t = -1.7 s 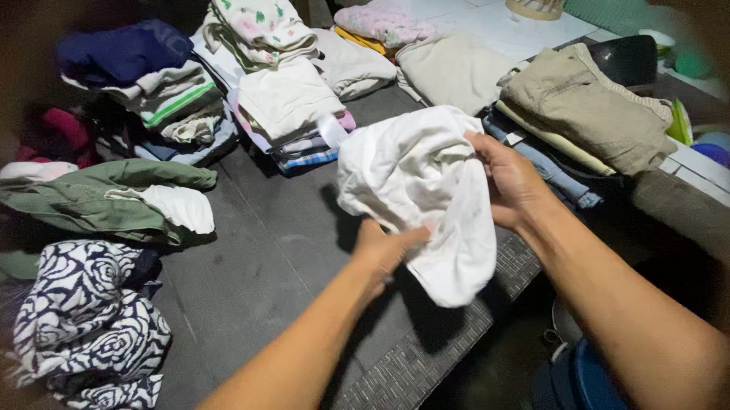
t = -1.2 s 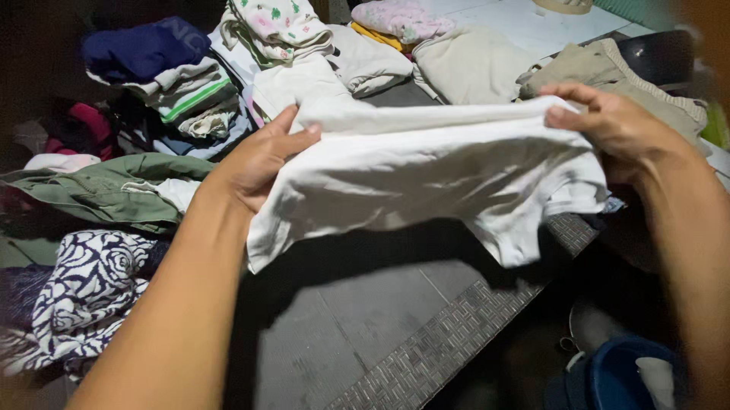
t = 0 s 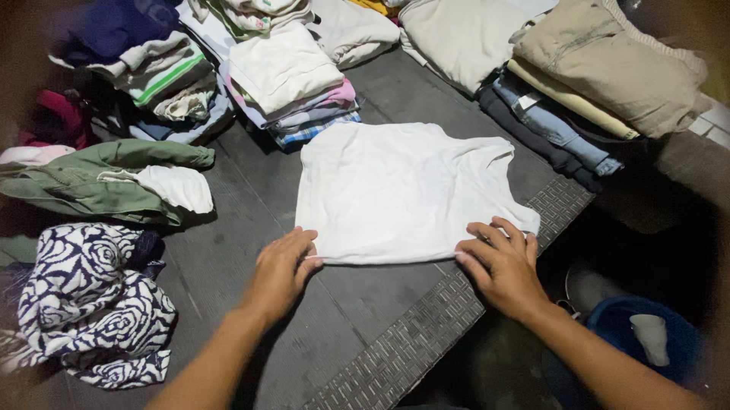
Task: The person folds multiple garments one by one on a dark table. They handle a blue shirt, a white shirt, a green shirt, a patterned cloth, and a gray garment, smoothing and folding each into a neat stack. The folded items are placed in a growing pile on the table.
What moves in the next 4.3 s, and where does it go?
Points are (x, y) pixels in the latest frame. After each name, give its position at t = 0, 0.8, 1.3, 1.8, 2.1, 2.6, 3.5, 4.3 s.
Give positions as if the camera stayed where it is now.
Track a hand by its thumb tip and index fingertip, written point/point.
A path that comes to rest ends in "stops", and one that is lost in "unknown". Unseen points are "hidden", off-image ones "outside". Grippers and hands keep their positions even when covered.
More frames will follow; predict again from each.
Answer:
white sleeveless shirt: (405, 196) (406, 184) (409, 184) (407, 196) (405, 192) (404, 210) (461, 189) (400, 163)
left hand: (320, 260)/(313, 235) (321, 189)/(282, 172) (318, 200)/(299, 182) (331, 161)/(320, 139) (326, 159)/(319, 144) (310, 186)/(292, 179) (545, 185)/(521, 169) (384, 145)/(397, 142)
right hand: (462, 262)/(461, 252) (483, 200)/(504, 174) (509, 201)/(522, 181) (481, 163)/(479, 145) (490, 161)/(494, 153) (513, 193)/(496, 177) (586, 180)/(580, 183) (456, 146)/(436, 162)

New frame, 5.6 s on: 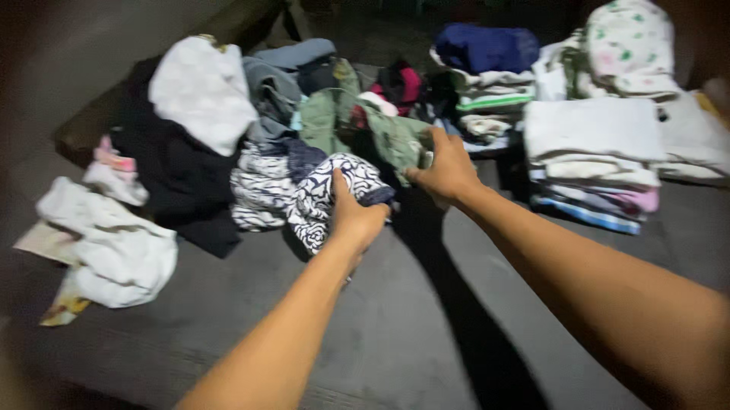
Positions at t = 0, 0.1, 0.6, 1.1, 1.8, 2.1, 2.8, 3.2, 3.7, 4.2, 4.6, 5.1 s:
green shorts with white pockets: (382, 134) (381, 130) (449, 197) (673, 250) (668, 402) (705, 370) (667, 385) (671, 403) (642, 381) (642, 353) (634, 355) (638, 344)
left hand: (382, 211)/(331, 169) (381, 212)/(329, 168) (500, 134)/(420, 135) (563, 234)/(549, 230) (698, 378)/(658, 299) (589, 264)/(568, 236) (501, 374)/(492, 330) (507, 346)/(466, 279) (616, 295)/(584, 262) (623, 300)/(598, 257) (618, 292)/(613, 250) (598, 244)/(596, 219)
right hand: (410, 174)/(430, 133) (405, 178)/(426, 142) (501, 175)/(484, 171) outside outside outside outside outside/(682, 391) (675, 323)/(690, 336) (657, 311)/(704, 319) (683, 288)/(680, 300) (706, 287)/(729, 282)

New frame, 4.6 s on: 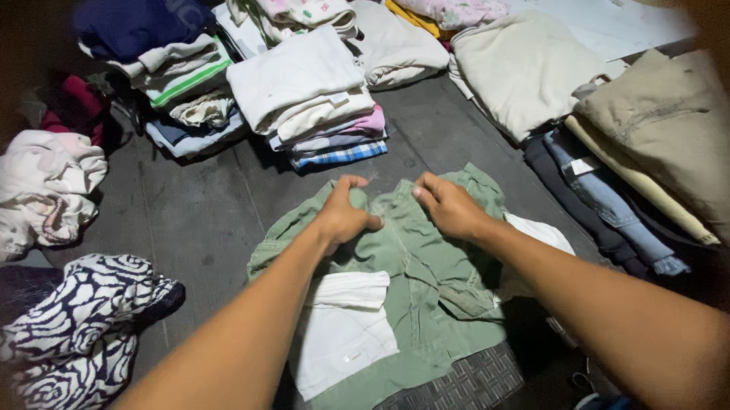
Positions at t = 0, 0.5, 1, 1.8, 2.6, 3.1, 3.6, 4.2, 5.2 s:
green shorts with white pockets: (405, 285) (399, 281) (414, 265) (418, 267) (406, 260) (392, 266) (436, 245) (470, 238) (477, 207)
left hand: (381, 224)/(363, 185) (344, 194)/(330, 173) (406, 238)/(391, 202) (420, 167)/(404, 139) (299, 275)/(287, 248) (267, 248)/(257, 248) (414, 133)/(400, 129) (524, 169)/(487, 133) (441, 152)/(450, 157)
right hand: (415, 190)/(421, 199) (425, 182)/(437, 167) (499, 191)/(504, 182) (473, 183)/(491, 145) (305, 396)/(316, 347) (334, 375)/(344, 361) (508, 255)/(503, 256) (560, 238)/(554, 243) (539, 181)/(523, 178)

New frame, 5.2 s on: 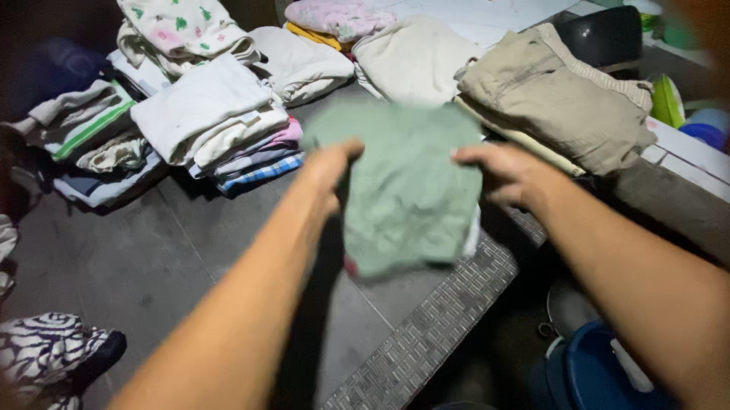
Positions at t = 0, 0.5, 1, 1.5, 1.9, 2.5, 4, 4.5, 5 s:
green shorts with white pockets: (408, 188) (406, 235) (397, 212) (401, 202) (494, 90) (591, 85) hidden hidden (614, 137)
navy and white rose-patterned garment: (48, 355) (48, 355) (48, 355) (48, 355) (48, 355) (48, 355) (65, 385) outside outside
white pajama pants with pink print: (7, 245) (7, 245) (7, 245) (7, 245) (7, 245) (7, 245) (52, 218) (395, 220) (440, 249)
left hand: (364, 143)/(374, 148) (359, 256)/(363, 230) (351, 189)/(319, 199) (363, 188)/(361, 198) (401, 38)/(408, 62) (361, 97)/(366, 104) outside (176, 317)/(185, 272) (213, 244)/(204, 239)
right hand: (454, 154)/(443, 155) (466, 247)/(458, 231) (447, 208)/(458, 219) (392, 259)/(405, 190) (501, 93)/(494, 84) (590, 98)/(564, 93) outside (439, 94)/(423, 97) (576, 110)/(544, 117)

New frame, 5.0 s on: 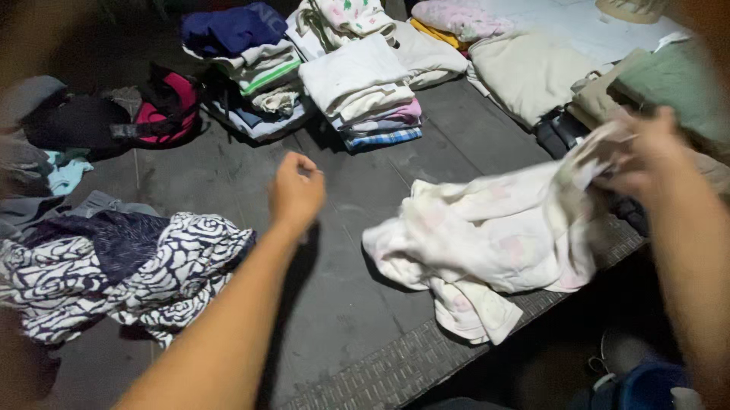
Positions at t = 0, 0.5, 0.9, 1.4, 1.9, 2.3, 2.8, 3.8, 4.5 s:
white pajama pants with pink print: (490, 239) (503, 239) (420, 174) (424, 224) (425, 226) (403, 227) (423, 222) (431, 212) (424, 206)
left hand: (318, 175)/(311, 171) (448, 277)/(437, 210) (192, 170)/(184, 135) (364, 246)/(338, 220) (306, 238)/(285, 274) (266, 215)/(281, 198) (366, 245)/(345, 214) (258, 221)/(272, 209) (296, 251)/(305, 251)
right hand: (654, 117)/(619, 124) (551, 254)/(580, 249) (620, 166)/(609, 166) (598, 198)/(601, 205) (445, 196)/(437, 165) (393, 203)/(393, 194) (517, 206)/(515, 177) (558, 201)/(543, 171) (601, 205)/(593, 199)

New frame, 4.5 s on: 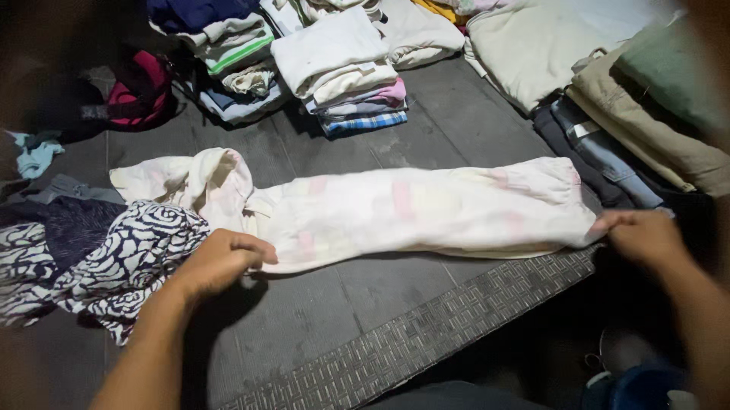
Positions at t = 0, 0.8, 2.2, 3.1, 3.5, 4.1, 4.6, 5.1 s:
white pajama pants with pink print: (382, 213) (351, 169) (407, 166) (535, 16) (394, 224) (349, 259) (434, 168) (413, 200)
left hand: (262, 247)/(273, 248) (133, 98)/(148, 77) (249, 107)/(299, 77) outside (294, 215)/(301, 208) (230, 274)/(242, 273) (416, 38)/(388, 17) (374, 197)/(310, 184)
right hand: (610, 220)/(602, 212) (503, 205)/(502, 199) (497, 61)/(459, 59) outside (429, 318)/(441, 289) (393, 392)/(392, 357) (597, 154)/(578, 142) (485, 194)/(506, 174)

